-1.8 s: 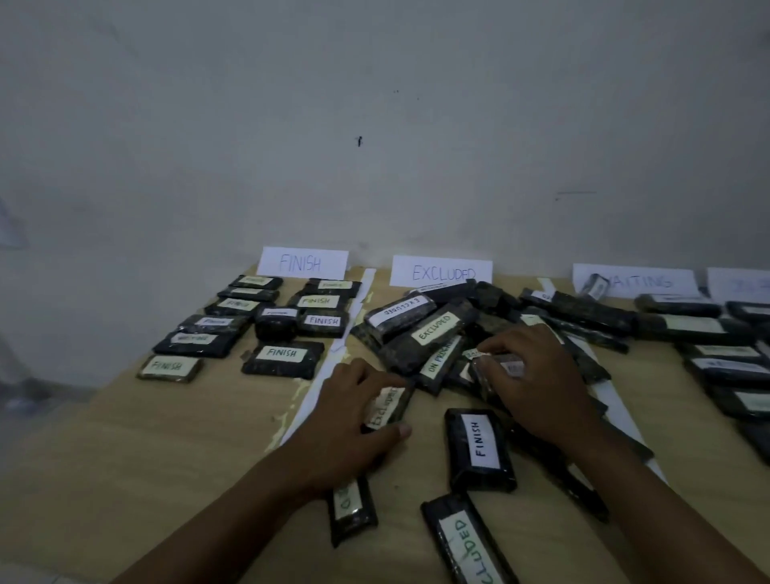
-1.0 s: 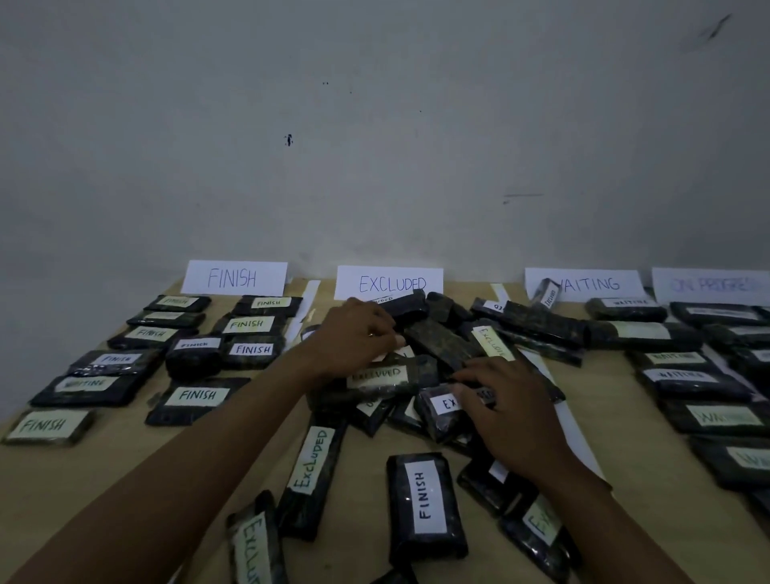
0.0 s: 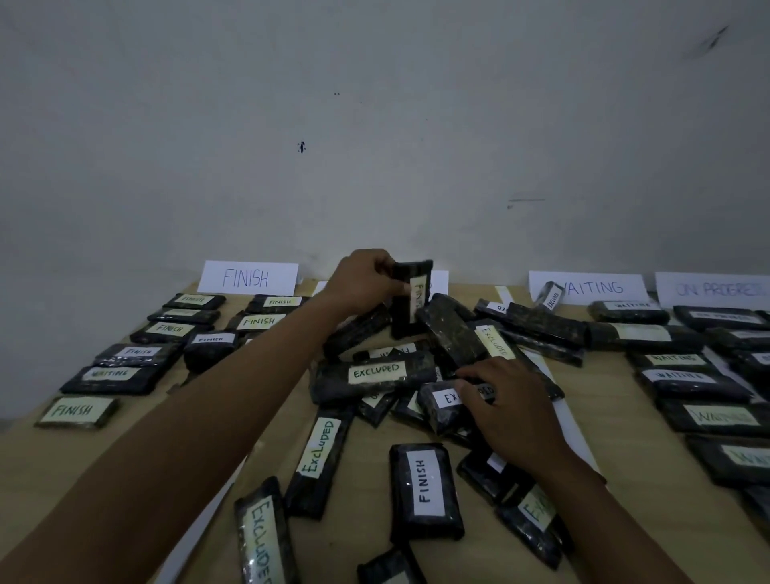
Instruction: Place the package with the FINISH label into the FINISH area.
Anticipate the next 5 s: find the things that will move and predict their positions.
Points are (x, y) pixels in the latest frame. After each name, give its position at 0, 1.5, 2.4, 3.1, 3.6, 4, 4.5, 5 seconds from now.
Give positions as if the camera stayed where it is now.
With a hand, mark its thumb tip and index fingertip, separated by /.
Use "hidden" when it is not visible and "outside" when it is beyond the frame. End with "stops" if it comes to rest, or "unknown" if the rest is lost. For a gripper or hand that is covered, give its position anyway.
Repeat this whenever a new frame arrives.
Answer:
black package with yellow FINISH label: (411, 297) (157, 449) stops
black package with pale FINISH label: hidden hidden (402, 336) (260, 369) (25, 499) (51, 493) (59, 459) (42, 462)
left hand: (408, 289)/(397, 279) (275, 386)/(275, 375) (390, 324)/(403, 322) (266, 354)/(278, 346) (39, 478)/outside (44, 483)/(35, 472) (40, 466)/(36, 447) (287, 405)/(292, 396)
right hand: (461, 376)/(454, 376) (461, 380)/(458, 378) (463, 381)/(458, 378) (455, 385)/(456, 376) (397, 416)/(404, 396) (400, 423)/(406, 400) (401, 422)/(407, 398) (441, 392)/(438, 379)

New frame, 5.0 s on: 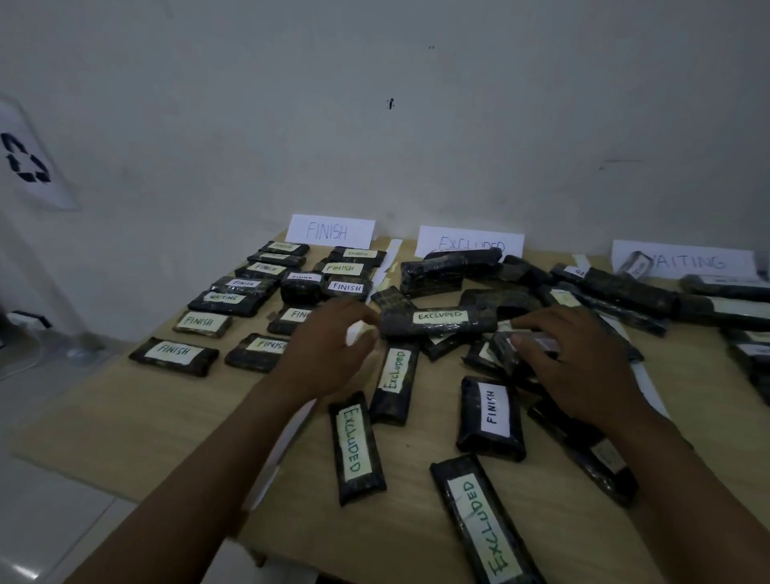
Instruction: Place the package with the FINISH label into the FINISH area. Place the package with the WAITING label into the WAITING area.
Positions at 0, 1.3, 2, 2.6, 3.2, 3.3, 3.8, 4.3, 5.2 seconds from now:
black package with green-lettered FINISH label: (392, 301) (415, 256) (222, 395) (253, 399) (246, 387) (246, 387) (246, 387) (246, 387) hidden
black package with yellow WAITING label: (499, 301) (499, 301) (499, 301) (499, 301) (528, 307) (525, 308) (484, 251) (469, 268) (752, 348)
left hand: (373, 328)/(376, 323) (404, 253)/(408, 239) (213, 392)/(197, 349) (248, 378)/(258, 361) (525, 296)/(532, 269) (516, 302)/(523, 283) (468, 245)/(476, 241) (456, 274)/(470, 244) (618, 294)/(621, 285)
right hand: (517, 331)/(512, 324) (548, 330)/(542, 332) (439, 395)/(443, 373) (449, 382)/(452, 363) (550, 333)/(544, 332) (549, 333)/(543, 333) (551, 329)/(542, 332) (551, 330)/(543, 333) outside

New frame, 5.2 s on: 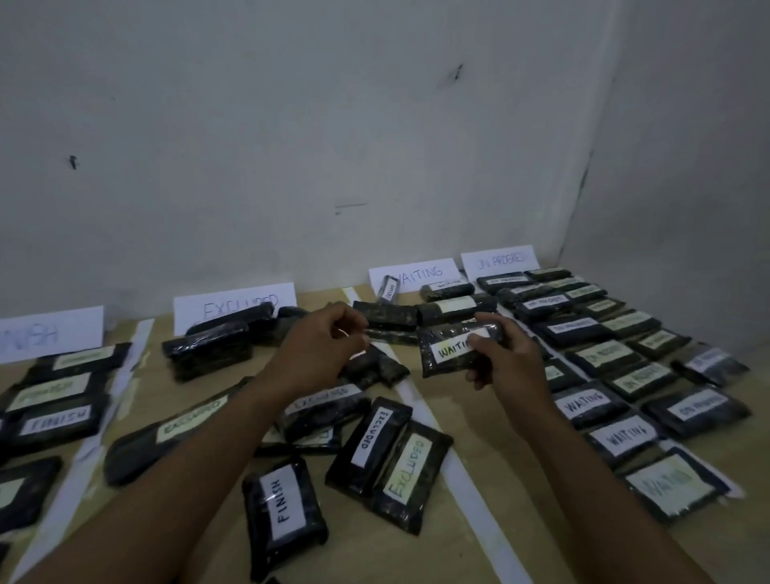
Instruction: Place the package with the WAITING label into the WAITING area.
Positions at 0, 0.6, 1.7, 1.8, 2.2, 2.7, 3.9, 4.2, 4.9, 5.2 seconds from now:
black package with yellow WAITING label: (461, 346) (448, 359) (421, 308) (409, 282) (394, 297) stops
slim black package with yellow WAITING label: (387, 315) (387, 315) (387, 315) (387, 315) (387, 315) (307, 316) (388, 316) (416, 338) (398, 337) (390, 337)
narrow black package with white EXCLUDED label: (387, 289) (387, 289) (341, 286) (331, 284) (305, 293) (269, 308) (238, 342) stops
left hand: (367, 333)/(367, 324) (394, 337)/(389, 320) (347, 307)/(348, 294) (327, 307)/(333, 297) (294, 316)/(305, 304) (273, 338)/(281, 318) (285, 375)/(289, 374) stops
right hand: (471, 335)/(472, 317) (455, 344)/(460, 323) (428, 299)/(436, 278) (413, 270)/(421, 252) (398, 285)/(413, 282) (311, 323)/(324, 317) (405, 318)/(405, 302) (434, 326)/(426, 315) (409, 342)/(407, 335) (391, 336)/(390, 331)

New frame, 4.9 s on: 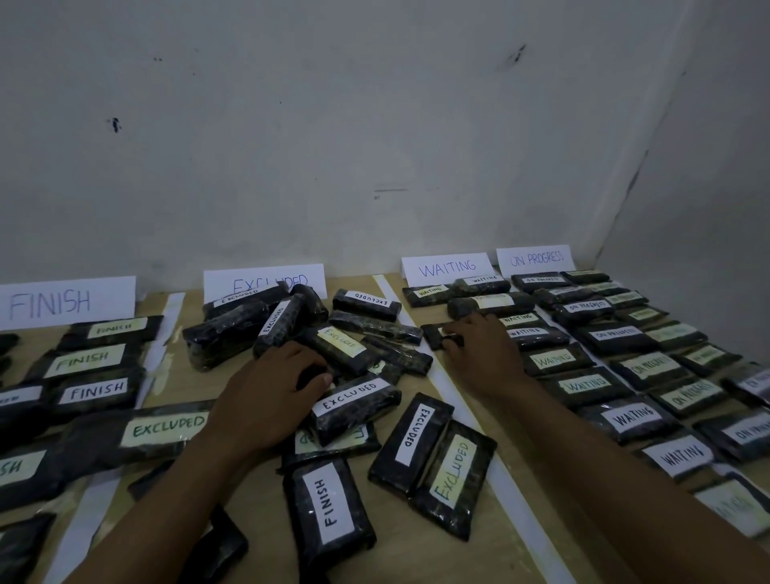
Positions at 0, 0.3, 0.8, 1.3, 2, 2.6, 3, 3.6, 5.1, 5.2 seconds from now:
black package with white WAITING label: (401, 354) (401, 354) (394, 353) (403, 324) (483, 320) (466, 361) (461, 359) (479, 356) stops
left hand: (328, 368)/(330, 363) (328, 369)/(329, 362) (326, 368)/(328, 360) (326, 369)/(328, 360) (326, 369)/(329, 360) (326, 369)/(329, 362) (325, 370)/(329, 363) (325, 369)/(327, 360) (331, 386)/(329, 359) (315, 380)/(323, 354)
right hand: (449, 338)/(446, 330) (432, 330)/(430, 324) (356, 322)/(360, 314) (432, 319)/(410, 318) (498, 313)/(489, 296) (481, 346)/(475, 331) (465, 354)/(462, 351) (398, 334)/(389, 313) (384, 423)/(364, 382) (392, 418)/(375, 393)

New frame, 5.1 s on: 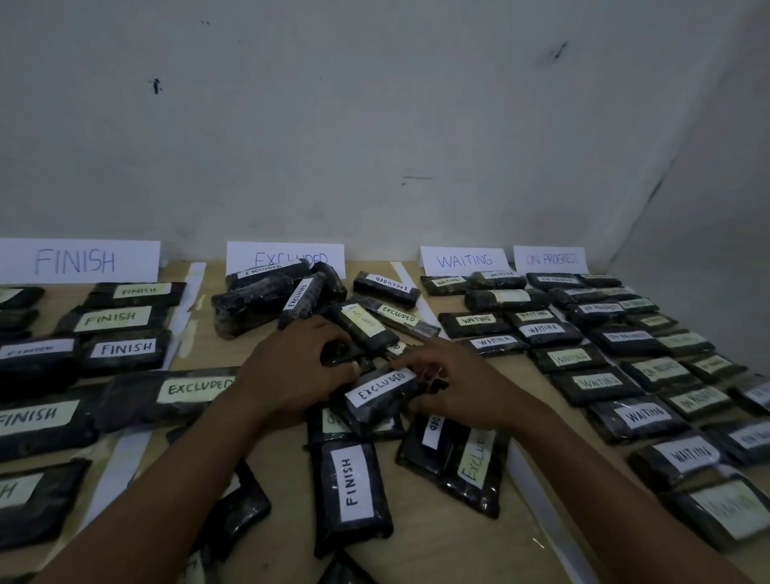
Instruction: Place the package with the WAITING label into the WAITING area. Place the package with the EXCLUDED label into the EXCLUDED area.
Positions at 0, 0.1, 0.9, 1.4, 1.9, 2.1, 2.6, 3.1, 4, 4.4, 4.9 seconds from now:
wide black package with yellow WAITING label: (340, 353) (337, 351) (302, 305) (304, 300) (404, 327) (498, 340) (509, 382) (511, 380) stops
thick black package with white EXCLUDED label: (251, 306) (251, 306) (251, 306) (251, 306) (251, 306) (251, 306) (251, 306) (251, 306) (243, 346) stops
left hand: (359, 362)/(355, 336) (341, 356)/(350, 331) (261, 287)/(282, 284) (256, 285)/(272, 289) (338, 327)/(336, 320) (354, 343)/(353, 341) (358, 347)/(363, 347) (332, 329)/(346, 325) (199, 369)/(215, 346) (240, 305)/(243, 294) (241, 289)/(246, 265)
right hand: (408, 401)/(390, 361) (415, 397)/(400, 372) (396, 389)/(390, 364) (394, 392)/(391, 364) (440, 333)/(440, 323) (529, 326)/(518, 308) (520, 370)/(523, 355) (458, 349)/(455, 341) (382, 356)/(377, 361) (382, 355)/(378, 361) (386, 351)/(382, 357)

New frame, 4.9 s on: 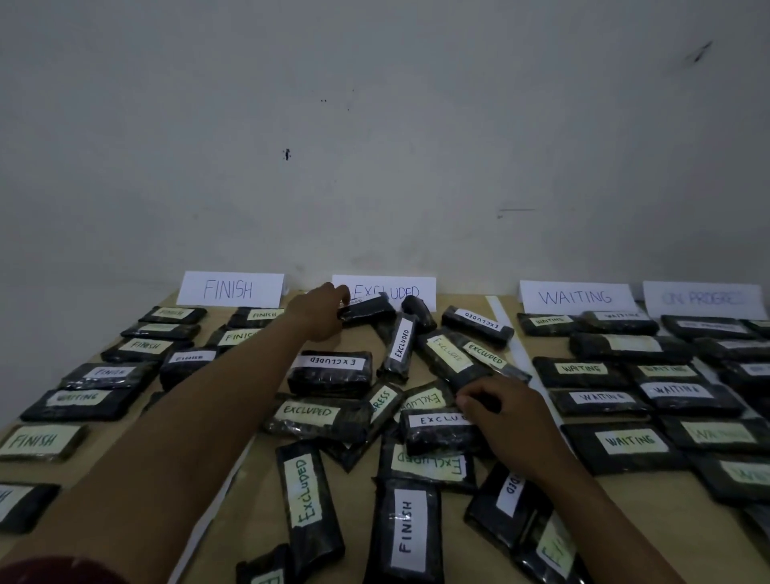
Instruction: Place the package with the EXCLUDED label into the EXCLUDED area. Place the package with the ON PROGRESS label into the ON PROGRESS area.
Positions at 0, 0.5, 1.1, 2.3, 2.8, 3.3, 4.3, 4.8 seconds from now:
black package with ON PROGRESS label: hidden hidden hidden (385, 275) (489, 333) outside outside outside
left hand: (337, 317)/(344, 296) (324, 317)/(338, 301) (381, 329)/(407, 320) (372, 281)/(390, 275) (453, 332)/(453, 311) (626, 432)/(644, 423) outside (639, 438)/(651, 438)
right hand: (461, 393)/(456, 399) (460, 393)/(455, 399) (462, 389)/(457, 395) (463, 390)/(458, 396) (486, 358)/(501, 337) outside outside (613, 439)/(620, 442)

